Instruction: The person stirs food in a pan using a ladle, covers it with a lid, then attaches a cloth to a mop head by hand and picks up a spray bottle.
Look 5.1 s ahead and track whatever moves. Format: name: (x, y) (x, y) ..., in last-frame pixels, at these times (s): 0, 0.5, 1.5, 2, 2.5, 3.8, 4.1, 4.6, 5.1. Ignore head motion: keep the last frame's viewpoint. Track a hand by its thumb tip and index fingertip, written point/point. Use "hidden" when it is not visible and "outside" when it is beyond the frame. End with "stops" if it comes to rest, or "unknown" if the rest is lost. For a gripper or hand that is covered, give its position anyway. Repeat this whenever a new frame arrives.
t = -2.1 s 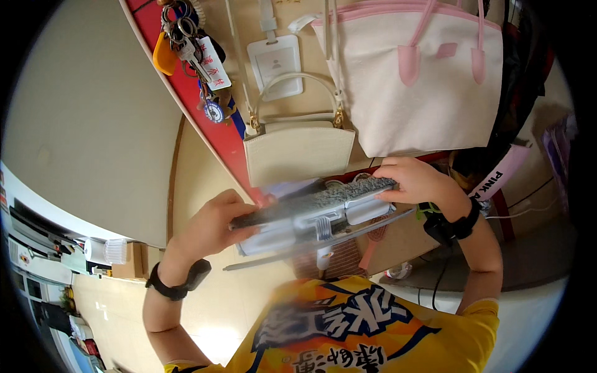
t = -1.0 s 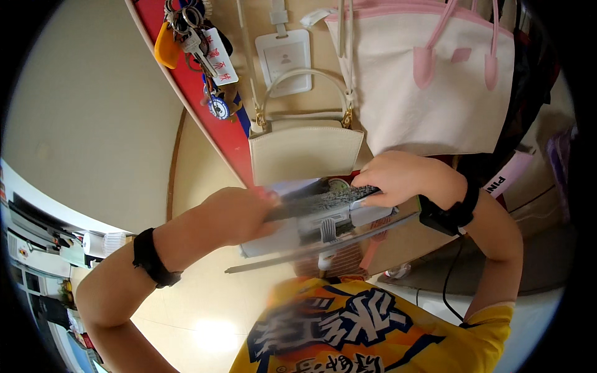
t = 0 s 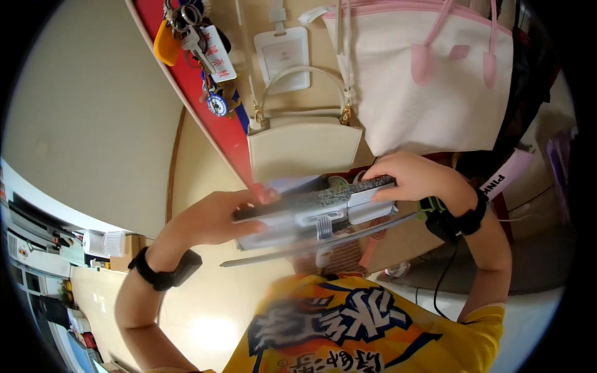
long-handled mop with gray cloth and squeegee: (317, 214) (310, 210) (383, 227) (314, 273) (219, 368) (255, 359) (249, 361) outside outside
left hand: (263, 225)/(256, 212) (247, 246)/(263, 240) (381, 272)/(378, 251) (329, 311)/(330, 300) outside/(237, 370) outside outside outside outside
right hand: (380, 198)/(371, 178) (394, 192)/(385, 192) (419, 186)/(405, 185) (412, 263)/(395, 251) (299, 370)/(289, 364) outside/(273, 371) outside/(263, 371) outside/(250, 369) outside/(231, 370)

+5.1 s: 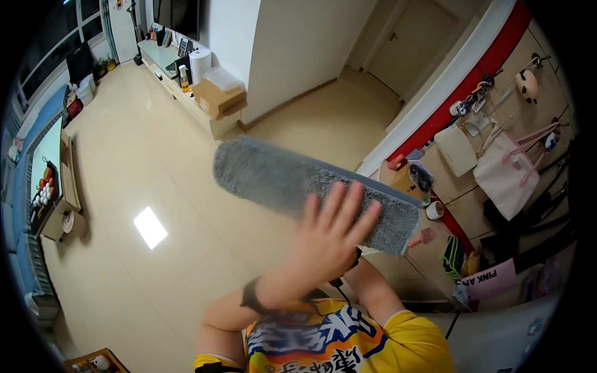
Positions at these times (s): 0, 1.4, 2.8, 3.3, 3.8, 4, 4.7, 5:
long-handled mop with gray cloth and squeegee: (315, 193) (258, 107) (17, 222) (39, 197) (58, 192) (55, 193) (71, 307) hidden
left hand: (348, 238)/(366, 200) (234, 191)/(217, 179) outside unknown
right hand: (305, 220)/(302, 214) (247, 176)/(250, 178) (51, 263)/(53, 261) (56, 246)/(59, 248) (63, 233)/(65, 236) (58, 233)/(58, 235) (69, 280)/(69, 281) (79, 320)/(80, 322)

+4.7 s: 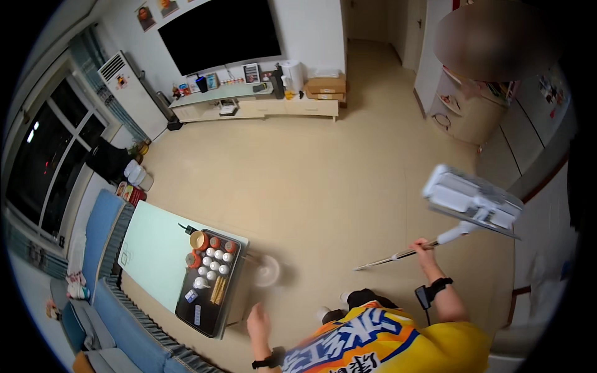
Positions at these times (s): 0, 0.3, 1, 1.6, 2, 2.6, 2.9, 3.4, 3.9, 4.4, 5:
long-handled mop with gray cloth and squeegee: (473, 202) (517, 240) (363, 85) (261, 86) (214, 91) (191, 78) (187, 69) (190, 60) (185, 64) (170, 83) (228, 112)
white-topped spray bottle with yellow liquid: (288, 90) (288, 90) (288, 90) (288, 90) (288, 90) (288, 90) (288, 90) (293, 92) (283, 84) (254, 78) (252, 98)
left hand: (265, 312)/(261, 305) (285, 281)/(283, 275) (271, 214)/(269, 212) (269, 95)/(267, 90) (250, 85)/(249, 84) (217, 84)/(218, 86) (212, 81)/(213, 83) (205, 80)/(209, 81) (204, 84)/(208, 84) (191, 94)/(193, 95) (212, 108)/(213, 110)
right hand: (414, 246)/(415, 247) (457, 250)/(456, 254) (356, 144)/(361, 145) (274, 108)/(275, 106) (263, 94)/(259, 91) (286, 91)/(289, 89) (292, 96)/(294, 91) (292, 94)/(297, 88) (287, 85)/(284, 83) (258, 68)/(254, 73) (250, 98)/(248, 100)

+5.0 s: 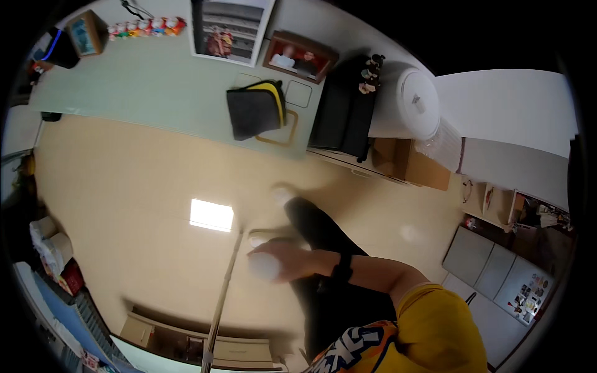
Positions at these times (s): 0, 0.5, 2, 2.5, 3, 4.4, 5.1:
long-handled mop with gray cloth and squeegee: (215, 326) (226, 301) outside hidden hidden hidden hidden
white-topped spray bottle with yellow liquid: (268, 262) (257, 248) (199, 297) (71, 215) (20, 240) hidden hidden
left hand: (173, 342)/(180, 344) (189, 308)/(195, 313) outside unknown
right hand: (272, 285)/(252, 259) (255, 270)/(239, 248) (184, 303)/(152, 252) (50, 213)/(48, 176) unknown

